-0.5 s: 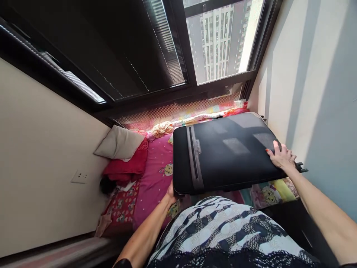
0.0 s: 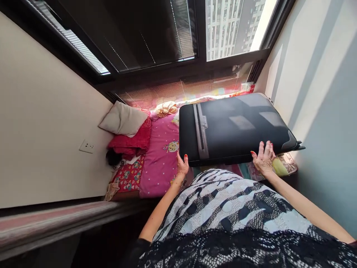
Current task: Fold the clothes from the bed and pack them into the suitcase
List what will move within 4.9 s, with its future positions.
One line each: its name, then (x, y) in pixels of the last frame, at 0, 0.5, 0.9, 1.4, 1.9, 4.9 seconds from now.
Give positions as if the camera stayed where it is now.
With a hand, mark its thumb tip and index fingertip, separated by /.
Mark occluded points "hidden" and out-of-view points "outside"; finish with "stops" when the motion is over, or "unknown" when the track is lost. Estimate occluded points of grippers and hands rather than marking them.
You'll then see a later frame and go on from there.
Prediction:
black suitcase with grey trim: (233, 130) (232, 128) (230, 128) (230, 127) (230, 127) (234, 142)
left hand: (185, 154)/(181, 151) (224, 168)/(223, 163) (239, 161)/(239, 163) (237, 164)/(237, 168) (216, 166)/(216, 174) (185, 106)/(185, 109)
right hand: (253, 151)/(260, 143) (233, 160)/(234, 165) (239, 164)/(239, 167) (242, 164)/(243, 168) (260, 161)/(261, 166) unknown

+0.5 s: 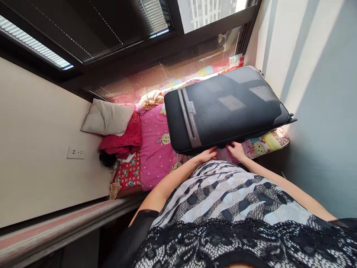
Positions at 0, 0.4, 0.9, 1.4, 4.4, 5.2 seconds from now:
black suitcase with grey trim: (223, 110) (221, 111) (220, 110) (220, 110) (227, 125) (229, 129)
left hand: (219, 152)/(218, 147) (233, 143)/(232, 145) (231, 147)/(231, 151) (210, 152)/(211, 160) (171, 93)/(171, 96) unknown
right hand: (226, 144)/(228, 148) (232, 146)/(233, 150) (235, 146)/(237, 149) (253, 141)/(254, 145) unknown

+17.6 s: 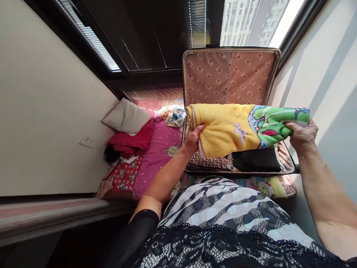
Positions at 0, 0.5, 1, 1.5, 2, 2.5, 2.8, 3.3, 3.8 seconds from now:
yellow cartoon-print towel: (245, 128) (192, 138) (184, 135) (131, 161) (122, 165) stops
left hand: (205, 123)/(205, 118) (155, 151)/(157, 150) (143, 165)/(147, 161) (109, 188)/(110, 187) (123, 190)/(118, 193) (198, 148)/(187, 140) (204, 141)/(190, 133) (204, 143)/(189, 135) (204, 144)/(191, 136)
right hand: (283, 121)/(292, 117) (213, 130)/(213, 127) (195, 118)/(200, 111) (134, 134)/(137, 129) (139, 134)/(142, 125) (243, 141)/(246, 140) (242, 148)/(251, 141) (260, 133)/(267, 130) unknown

